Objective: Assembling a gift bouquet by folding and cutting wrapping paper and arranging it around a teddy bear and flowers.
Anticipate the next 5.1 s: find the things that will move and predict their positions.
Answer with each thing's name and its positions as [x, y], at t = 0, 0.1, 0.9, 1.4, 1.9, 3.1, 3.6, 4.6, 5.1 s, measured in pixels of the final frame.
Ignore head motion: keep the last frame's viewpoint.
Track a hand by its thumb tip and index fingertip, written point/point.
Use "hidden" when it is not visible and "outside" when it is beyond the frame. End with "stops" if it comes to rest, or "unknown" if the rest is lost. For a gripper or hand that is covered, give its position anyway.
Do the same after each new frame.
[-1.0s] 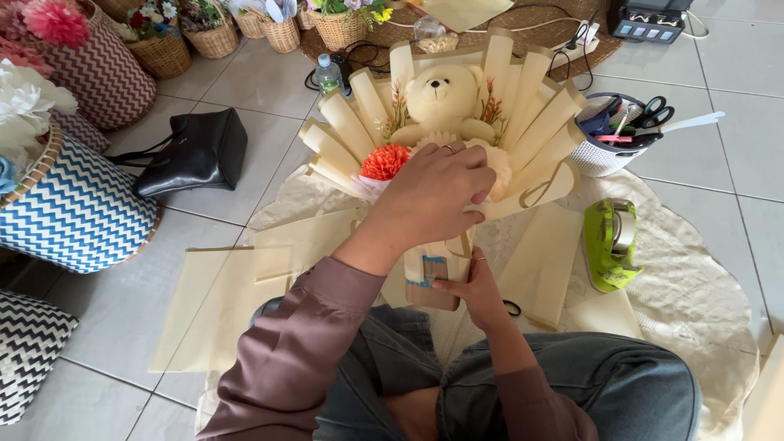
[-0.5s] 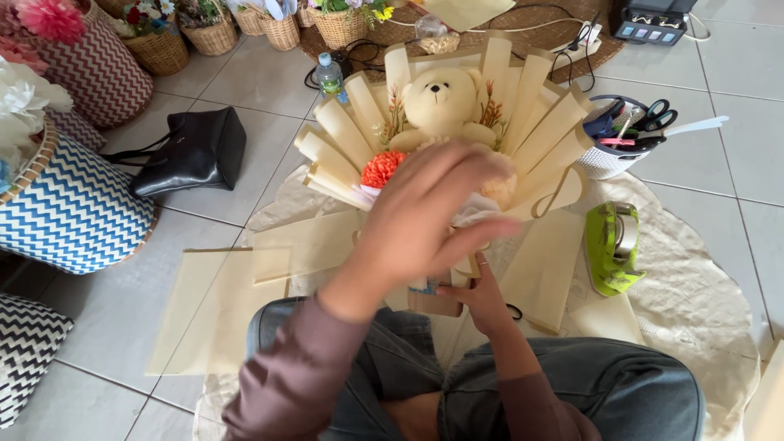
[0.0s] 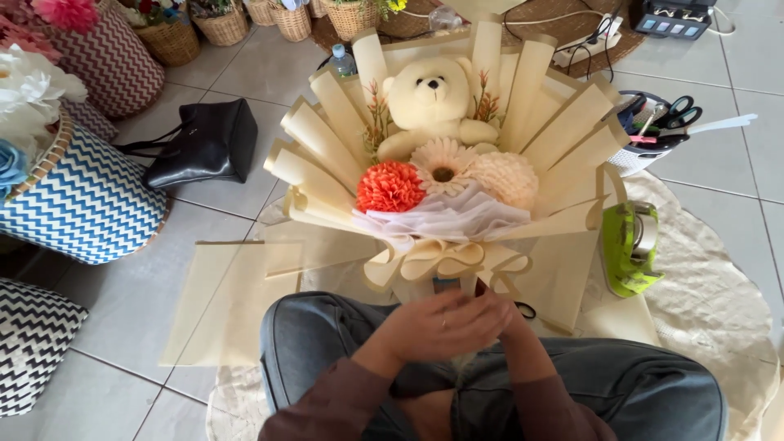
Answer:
teddy bear and flower bouquet in cream wrapping paper: [443, 179] [440, 182] [487, 173] [484, 178] [484, 184] [467, 186] [466, 186] [450, 186] [442, 183]
left hand: [481, 319]/[508, 312] [475, 303]/[505, 292] [416, 287]/[409, 283] [414, 248]/[403, 248] [418, 254]/[401, 248] [435, 270]/[415, 272] [435, 276]/[425, 280] [502, 309]/[503, 285] [489, 301]/[493, 287]
right hand: [463, 299]/[468, 275] [464, 299]/[467, 274] [465, 308]/[468, 262] [463, 310]/[467, 262] [469, 309]/[471, 267] [461, 305]/[461, 262] [461, 304]/[461, 260] [461, 301]/[464, 283] [452, 290]/[462, 265]

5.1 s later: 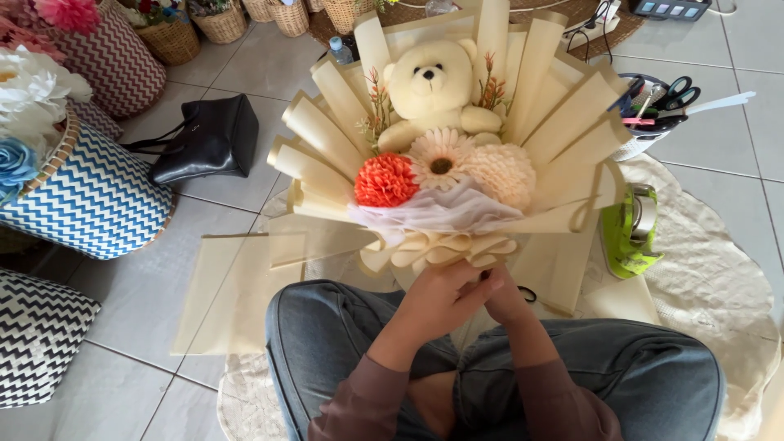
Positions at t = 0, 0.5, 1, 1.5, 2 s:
teddy bear and flower bouquet in cream wrapping paper: [441, 170] [440, 151] stops
left hand: [489, 287]/[493, 273] [460, 268]/[467, 249] [462, 206]/[457, 191] [461, 186]/[464, 182] [463, 185]/[464, 180]
right hand: [454, 278]/[464, 253] [445, 272]/[464, 251] [432, 274]/[458, 257] stops

